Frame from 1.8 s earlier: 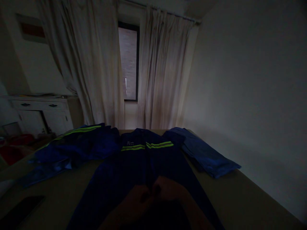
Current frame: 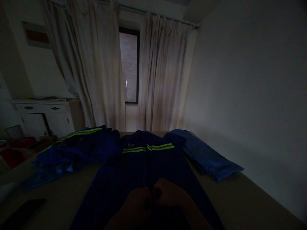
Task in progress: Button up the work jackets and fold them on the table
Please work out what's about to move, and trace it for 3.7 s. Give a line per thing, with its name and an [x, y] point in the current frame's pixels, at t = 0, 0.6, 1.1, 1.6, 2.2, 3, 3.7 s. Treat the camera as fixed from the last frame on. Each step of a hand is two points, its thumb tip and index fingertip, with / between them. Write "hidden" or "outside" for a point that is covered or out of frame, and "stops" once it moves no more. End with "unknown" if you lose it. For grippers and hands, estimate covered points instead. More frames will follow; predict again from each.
left hand: [149, 206]/[150, 207] [152, 206]/[150, 210] [148, 204]/[148, 202] [152, 203]/[150, 198] [149, 204]/[149, 203] [149, 200]/[150, 201] [151, 211]/[159, 194]
right hand: [157, 206]/[155, 203] [157, 207]/[153, 204] [157, 206]/[155, 204] [156, 205]/[155, 203] [156, 204]/[153, 201] [154, 195]/[152, 194] [155, 185]/[153, 179]

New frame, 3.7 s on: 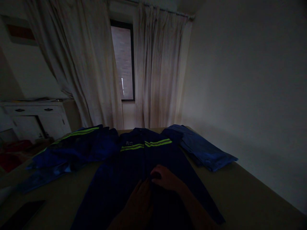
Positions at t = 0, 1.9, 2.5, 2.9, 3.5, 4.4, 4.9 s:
navy work jacket with reflective stripes: [146, 169] [148, 174] [150, 174] [150, 171] [148, 177] [147, 176] [147, 182]
left hand: [150, 204]/[158, 187] [94, 150]/[94, 145] [124, 147]/[125, 145] [126, 139]/[124, 138] [117, 155]/[125, 152] [94, 147]/[85, 145] unknown
right hand: [154, 180]/[151, 174] [157, 143]/[158, 142] unknown

